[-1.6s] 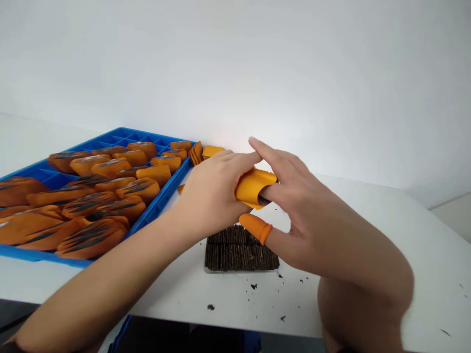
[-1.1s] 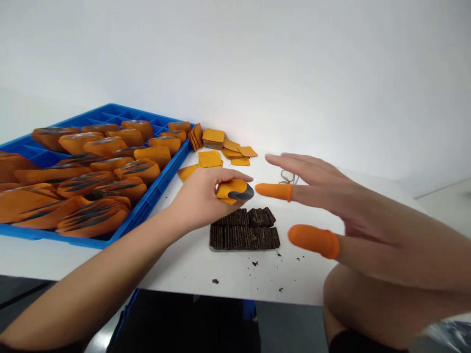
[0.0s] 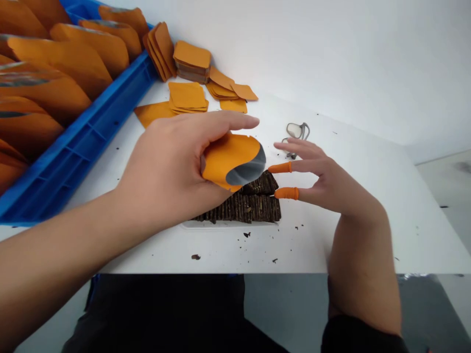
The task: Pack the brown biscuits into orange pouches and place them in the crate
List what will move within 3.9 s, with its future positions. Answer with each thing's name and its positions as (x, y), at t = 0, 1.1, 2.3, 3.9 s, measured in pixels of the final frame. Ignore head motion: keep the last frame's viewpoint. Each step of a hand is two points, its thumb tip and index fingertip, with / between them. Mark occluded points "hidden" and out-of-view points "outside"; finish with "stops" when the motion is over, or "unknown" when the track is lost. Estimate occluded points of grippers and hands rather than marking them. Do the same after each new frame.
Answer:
orange pouch: (233, 162) (252, 181) (247, 166) (246, 162)
left hand: (250, 168)/(255, 127) (260, 189)/(269, 147) (257, 184)/(264, 144) (244, 175)/(253, 135)
right hand: (275, 195)/(270, 171) (259, 185)/(260, 170) (272, 174)/(270, 147) (305, 165)/(308, 151)

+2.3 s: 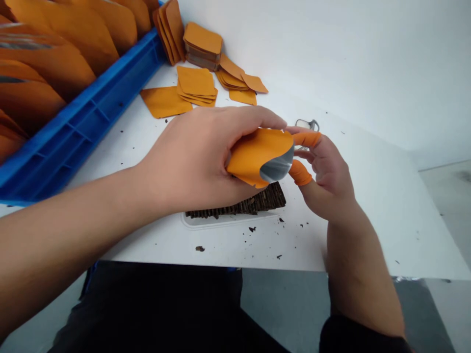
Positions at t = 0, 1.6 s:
left hand: (272, 175)/(281, 135) (257, 166)/(268, 125)
right hand: (284, 168)/(285, 140) (322, 159)/(324, 146)

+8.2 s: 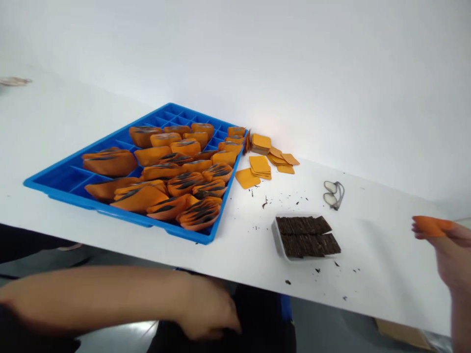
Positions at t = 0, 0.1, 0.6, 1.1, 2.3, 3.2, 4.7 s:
orange pouch: (247, 178) (247, 178) (247, 178) (252, 174) (279, 176) (339, 177) (322, 188)
left hand: (240, 352)/(252, 337) outside/(269, 351) (266, 225)/(263, 216) (262, 180)/(254, 169) (284, 165)/(275, 167) (336, 183)/(306, 189) (328, 205)/(321, 190)
right hand: (408, 219)/(418, 218) (396, 215)/(401, 211) (348, 200)/(346, 198) (341, 201)/(339, 200) (348, 205)/(339, 207) (334, 183)/(332, 180) (344, 196)/(343, 183)

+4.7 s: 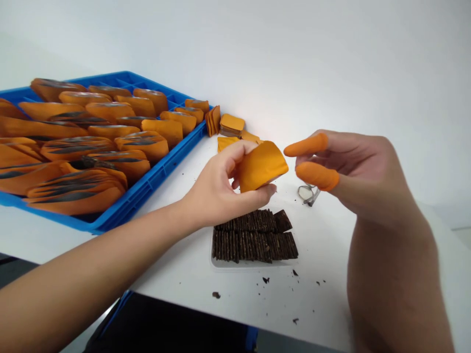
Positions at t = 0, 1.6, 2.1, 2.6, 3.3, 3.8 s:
orange pouch: (261, 166) (253, 179) (262, 192) (257, 196) (241, 181) (250, 187)
left hand: (270, 192)/(262, 170) (269, 206)/(264, 161) (263, 235)/(268, 172) (260, 228)/(268, 170) (246, 207)/(258, 148) (268, 179)/(265, 142)
right hand: (284, 174)/(286, 155) (269, 197)/(254, 167) unknown

